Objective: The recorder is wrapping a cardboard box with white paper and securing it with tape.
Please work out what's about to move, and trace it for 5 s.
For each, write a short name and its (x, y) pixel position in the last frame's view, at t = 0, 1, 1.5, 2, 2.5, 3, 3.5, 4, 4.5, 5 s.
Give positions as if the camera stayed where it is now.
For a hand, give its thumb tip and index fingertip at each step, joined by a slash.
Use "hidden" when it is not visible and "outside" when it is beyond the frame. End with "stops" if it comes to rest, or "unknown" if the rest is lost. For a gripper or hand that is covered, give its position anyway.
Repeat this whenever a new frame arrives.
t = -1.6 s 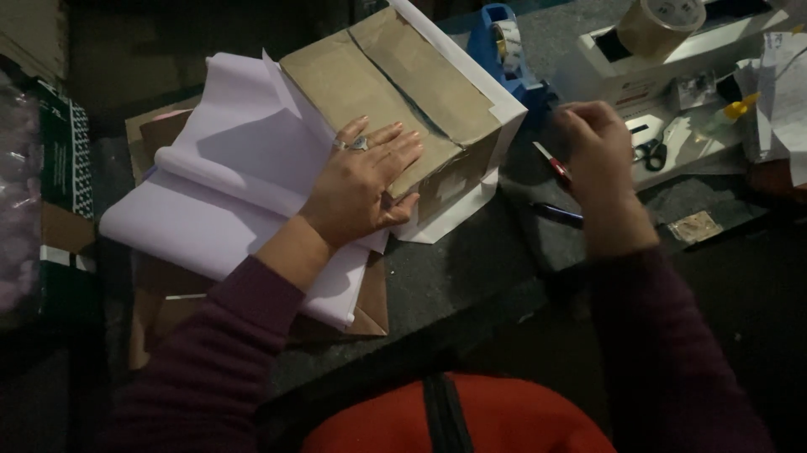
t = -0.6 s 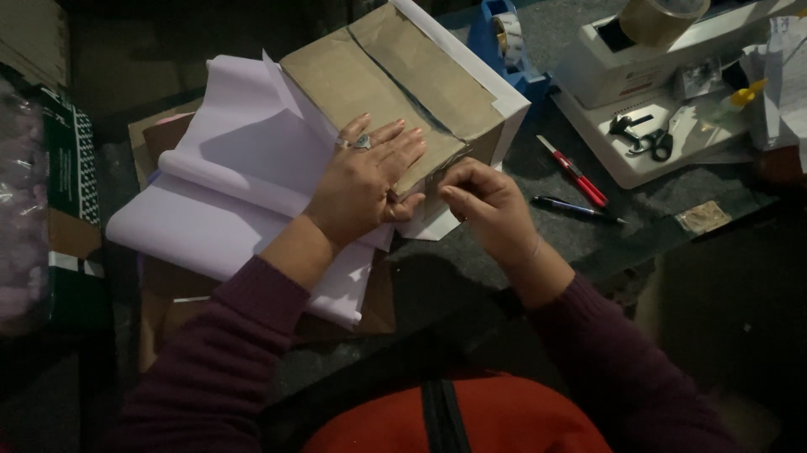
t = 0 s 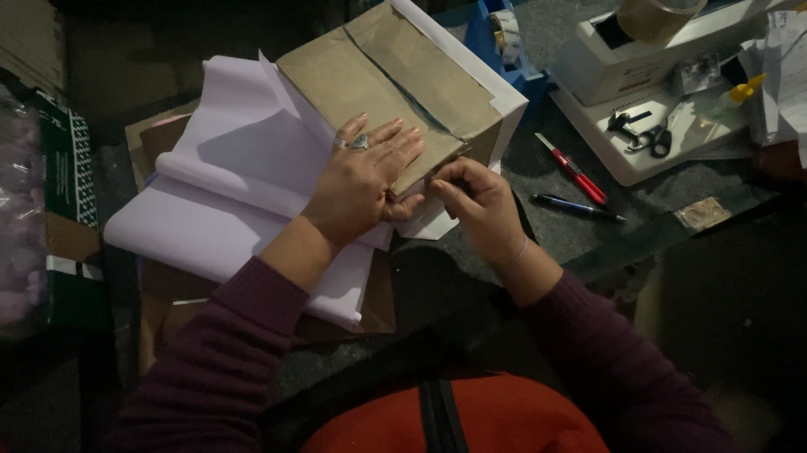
cardboard box partly wrapped in white paper: (400, 109) (400, 109) (400, 109) (400, 109) (400, 109) (400, 109) (400, 109) (392, 112) (404, 83) (407, 40)
strip of clear tape: (427, 184) (428, 180) (419, 182) (413, 179) (410, 173) (419, 168) hidden hidden hidden hidden
left hand: (424, 202)/(419, 146) (426, 205)/(420, 145) (428, 198)/(418, 147) (424, 201)/(416, 148) (421, 211)/(416, 145) (422, 207)/(418, 145) (420, 200)/(419, 147) (390, 242)/(350, 187) (368, 209)/(272, 120) (328, 165)/(252, 112)
right hand: (435, 188)/(434, 187) (424, 187)/(459, 177) (431, 192)/(426, 179) (424, 187)/(419, 174) (419, 191)/(414, 160) (421, 185)/(431, 152) (532, 132)/(531, 117) (504, 145)/(496, 125) (529, 121)/(542, 47) (536, 90)/(562, 59)

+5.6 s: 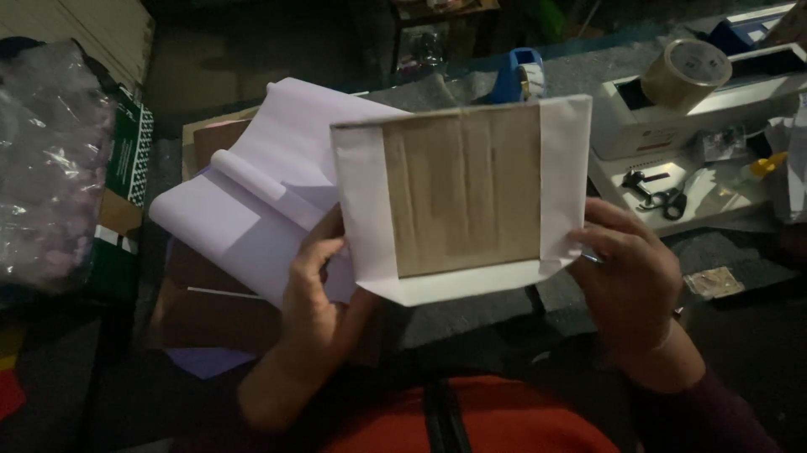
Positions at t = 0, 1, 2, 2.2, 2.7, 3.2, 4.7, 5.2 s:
cardboard box partly wrapped in white paper: (464, 195) (444, 134) (436, 120) stops
left hand: (382, 277)/(341, 234) (355, 191)/(347, 189) (464, 213)/(471, 164) (466, 212)/(474, 166) (469, 217)/(477, 168) (471, 215)/(479, 165) (468, 217)/(482, 166) (470, 213)/(480, 172)
right hand: (555, 246)/(572, 225) (557, 171)/(560, 172) (508, 183)/(526, 130) (523, 174)/(558, 109) (573, 125)/(571, 132) (559, 114)/(558, 121) (575, 159)/(578, 158) (578, 152)/(578, 155)

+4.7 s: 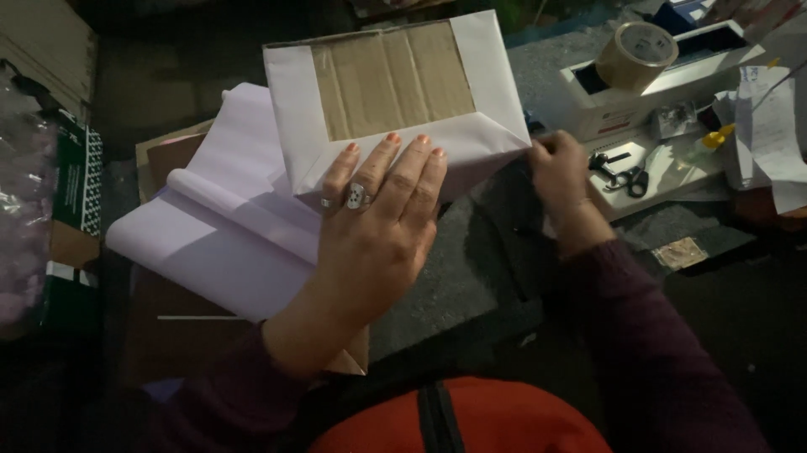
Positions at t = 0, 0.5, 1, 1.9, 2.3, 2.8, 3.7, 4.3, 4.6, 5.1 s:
strip of clear tape: (533, 138) (520, 132) (509, 123) (504, 124) (497, 117) (501, 119) (507, 116) stops
left hand: (432, 207)/(439, 154) (433, 202)/(438, 160) (438, 206)/(440, 161) (442, 208)/(443, 161) (440, 212)/(439, 158) (432, 207)/(435, 156) (400, 202)/(394, 160) (347, 181)/(330, 147) stops
right hand: (534, 141)/(538, 140) (530, 132)/(531, 134) (515, 122)/(521, 119) (496, 129)/(519, 123) (492, 110)/(532, 105) (512, 86)/(509, 99) (544, 99)/(544, 98) (522, 104)/(524, 111) (526, 88)/(530, 96) (531, 129)/(523, 136)

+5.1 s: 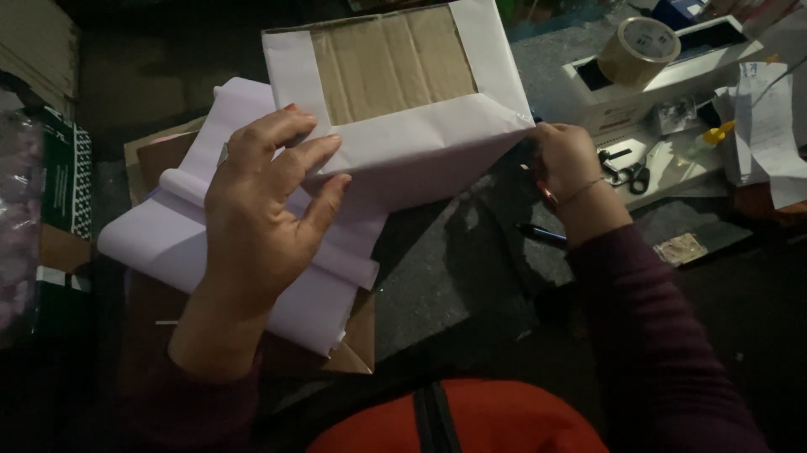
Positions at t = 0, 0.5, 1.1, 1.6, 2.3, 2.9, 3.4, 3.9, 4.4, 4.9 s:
cardboard box partly wrapped in white paper: (396, 104) (403, 108) (392, 117) (377, 126) (379, 129) (385, 135) (382, 135) (390, 137) (379, 124) (380, 117)
strip of clear tape: hidden (544, 131) (499, 56) (318, 141) (307, 157) (309, 165) (303, 162) (313, 157) (297, 165) (295, 145)
left hand: (350, 182)/(333, 145) (350, 183)/(341, 146) (342, 178)/(327, 151) (332, 180)/(312, 136) (324, 178)/(254, 116) (317, 176)/(262, 115) (309, 179)/(258, 117) (292, 173)/(258, 115) (294, 174)/(257, 117) (279, 169)/(256, 111)
right hand: (529, 127)/(522, 134) (536, 129)/(541, 129) (512, 57)/(509, 60) (340, 157)/(335, 136) (329, 153)/(329, 146) (315, 163)/(300, 155) (305, 164)/(291, 160) (321, 150)/(318, 117) (326, 168)/(307, 139) (325, 214)/(291, 146)

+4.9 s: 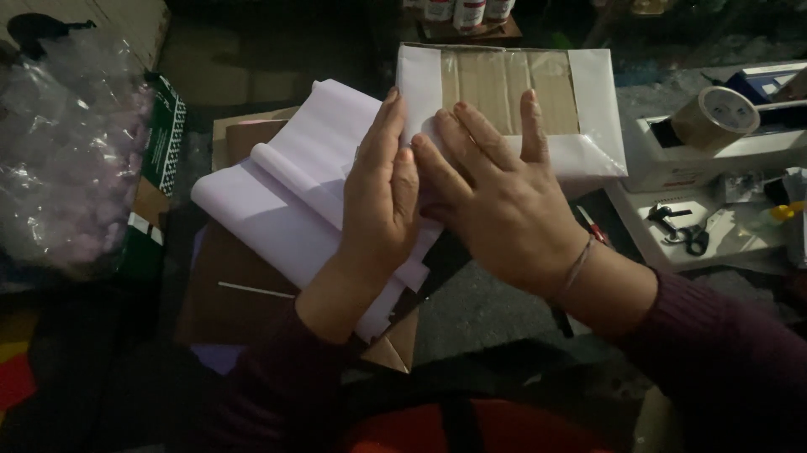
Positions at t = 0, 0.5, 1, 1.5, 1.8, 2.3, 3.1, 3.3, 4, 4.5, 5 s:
cardboard box partly wrapped in white paper: (509, 123) (506, 122) (522, 144) (526, 159) (506, 137) (511, 162) (512, 166) (497, 181) (526, 128) (463, 173) (480, 185)
left hand: (407, 154)/(397, 100) (403, 155)/(390, 100) (421, 189)/(381, 124) (403, 262)/(370, 183) (384, 243)/(347, 181) (316, 103)/(379, 109) (421, 54)/(428, 78) (407, 69)/(418, 90) (431, 87)/(418, 39) (410, 86)/(414, 72) (387, 163)/(380, 118)
right hand: (432, 202)/(421, 136) (415, 198)/(408, 141) (678, 141)/(682, 115) (623, 245)/(616, 204) (600, 319)/(618, 237) (481, 312)/(466, 299) (455, 294)/(443, 255) (501, 324)/(485, 302) (709, 287)/(621, 224) (484, 327)/(487, 264) (690, 238)/(669, 229)

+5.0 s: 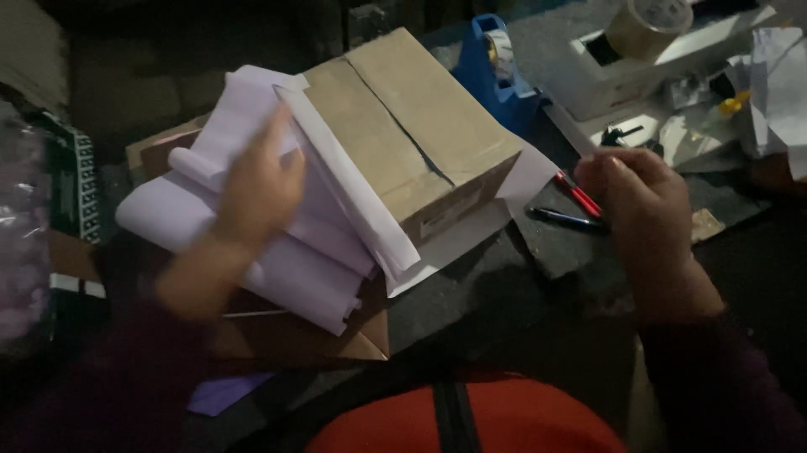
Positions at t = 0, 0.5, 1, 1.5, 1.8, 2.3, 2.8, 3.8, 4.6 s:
left hand: (301, 152)/(280, 107) (366, 247)/(345, 193) (372, 248)/(354, 197) (373, 259)/(369, 249) (384, 285)/(379, 279) (390, 291)/(374, 277) (373, 299)/(375, 282) (418, 306)/(413, 316) (457, 269)/(454, 265)
right hand: (616, 159)/(597, 154) (549, 172)/(523, 153) (515, 185)/(500, 175) (510, 205)/(494, 186) (508, 204)/(493, 183) (520, 201)/(519, 176) (487, 261)/(486, 251) (442, 237)/(441, 235) (486, 266)/(489, 261)

